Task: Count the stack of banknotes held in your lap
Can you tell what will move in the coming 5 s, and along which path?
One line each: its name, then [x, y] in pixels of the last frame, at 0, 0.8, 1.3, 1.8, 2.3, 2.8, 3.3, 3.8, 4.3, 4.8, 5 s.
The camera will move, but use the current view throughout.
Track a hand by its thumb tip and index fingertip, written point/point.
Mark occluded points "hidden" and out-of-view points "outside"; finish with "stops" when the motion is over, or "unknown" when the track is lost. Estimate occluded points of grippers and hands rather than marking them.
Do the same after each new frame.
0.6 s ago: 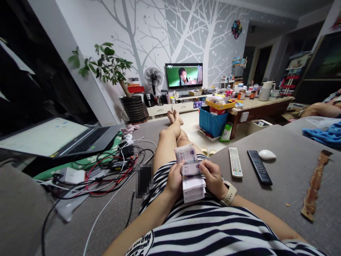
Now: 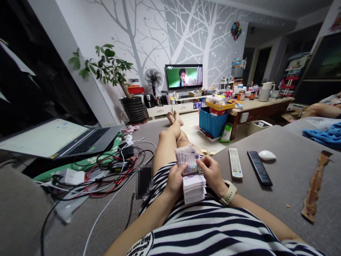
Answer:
right hand: [197, 161]/[201, 167] [199, 164]/[202, 172] [198, 166]/[199, 172] [199, 166]/[200, 173] [199, 166]/[201, 174] [199, 166]/[200, 173] [198, 167]/[200, 174] [199, 167]/[200, 174] [204, 166]/[200, 178] [198, 162]/[202, 170] [199, 163]/[202, 170]

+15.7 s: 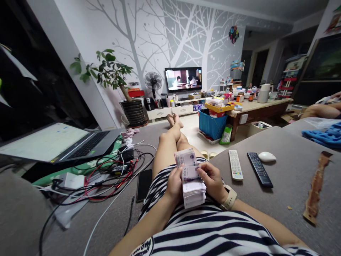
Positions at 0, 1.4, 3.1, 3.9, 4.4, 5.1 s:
right hand: [198, 170]/[198, 174] [201, 170]/[199, 183] [202, 167]/[199, 176] [198, 167]/[201, 173] [199, 167]/[200, 173] [203, 166]/[201, 176]

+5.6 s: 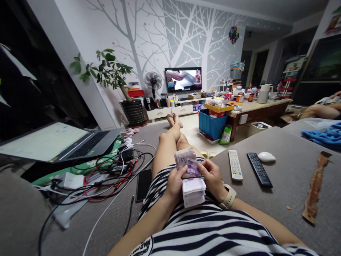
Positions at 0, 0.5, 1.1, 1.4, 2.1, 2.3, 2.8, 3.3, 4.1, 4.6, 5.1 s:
right hand: [199, 164]/[201, 172] [201, 165]/[201, 173] [201, 166]/[201, 174] [200, 166]/[201, 174] [200, 167]/[201, 175] [200, 167]/[201, 174] [200, 166]/[201, 174] [201, 166]/[201, 174] [200, 166]/[201, 174] [201, 168]/[199, 180] [198, 165]/[202, 173]

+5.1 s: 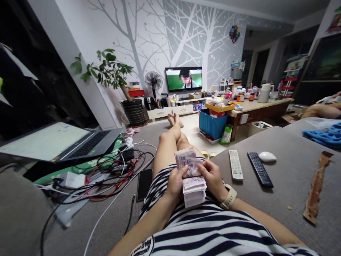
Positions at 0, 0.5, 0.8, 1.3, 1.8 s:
right hand: [199, 165]/[203, 173] [198, 168]/[200, 173] [197, 168]/[199, 173] [198, 170]/[199, 176] [201, 169]/[200, 180]

